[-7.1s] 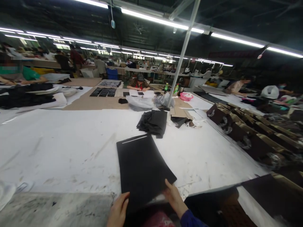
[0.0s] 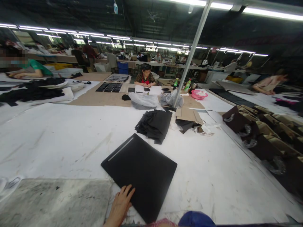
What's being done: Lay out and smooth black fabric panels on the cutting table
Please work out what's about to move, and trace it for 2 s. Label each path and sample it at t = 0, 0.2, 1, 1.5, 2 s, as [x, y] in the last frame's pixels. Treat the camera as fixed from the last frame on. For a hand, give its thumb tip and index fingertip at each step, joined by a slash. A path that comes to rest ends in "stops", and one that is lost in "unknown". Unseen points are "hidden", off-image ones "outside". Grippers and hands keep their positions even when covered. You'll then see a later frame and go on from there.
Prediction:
left hand: [124, 204]/[134, 189] [128, 197]/[135, 191] [132, 202]/[135, 191] [132, 200]/[134, 191] [130, 200]/[134, 191]

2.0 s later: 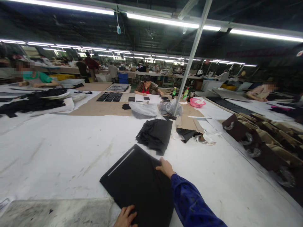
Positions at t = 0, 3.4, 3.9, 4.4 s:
black slotted fabric panel: [139, 184] outside outside outside
left hand: [134, 225]/[138, 214] outside [3, 225]/outside [25, 223]/[21, 224]

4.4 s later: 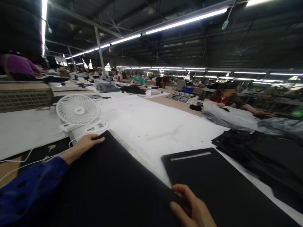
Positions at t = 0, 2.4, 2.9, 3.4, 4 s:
black slotted fabric panel: [102, 189] [113, 184] [114, 183] [117, 190] [115, 209]
left hand: [107, 138]/[104, 139] [104, 132]/[101, 134] [104, 130]/[102, 133] [106, 132]/[104, 135] [114, 145]/[117, 137]

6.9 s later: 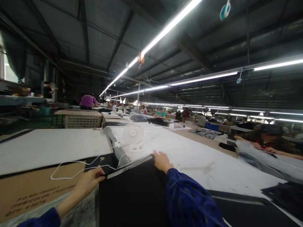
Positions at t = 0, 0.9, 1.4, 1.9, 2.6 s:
black slotted fabric panel: [135, 195] outside stops

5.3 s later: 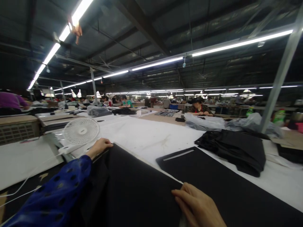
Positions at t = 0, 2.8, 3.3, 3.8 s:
black slotted fabric panel: [128, 192] [111, 213] [109, 211] [109, 215]
left hand: [114, 146]/[111, 147] [18, 223]/[12, 225] [15, 218]/[13, 220] [49, 199]/[52, 187]

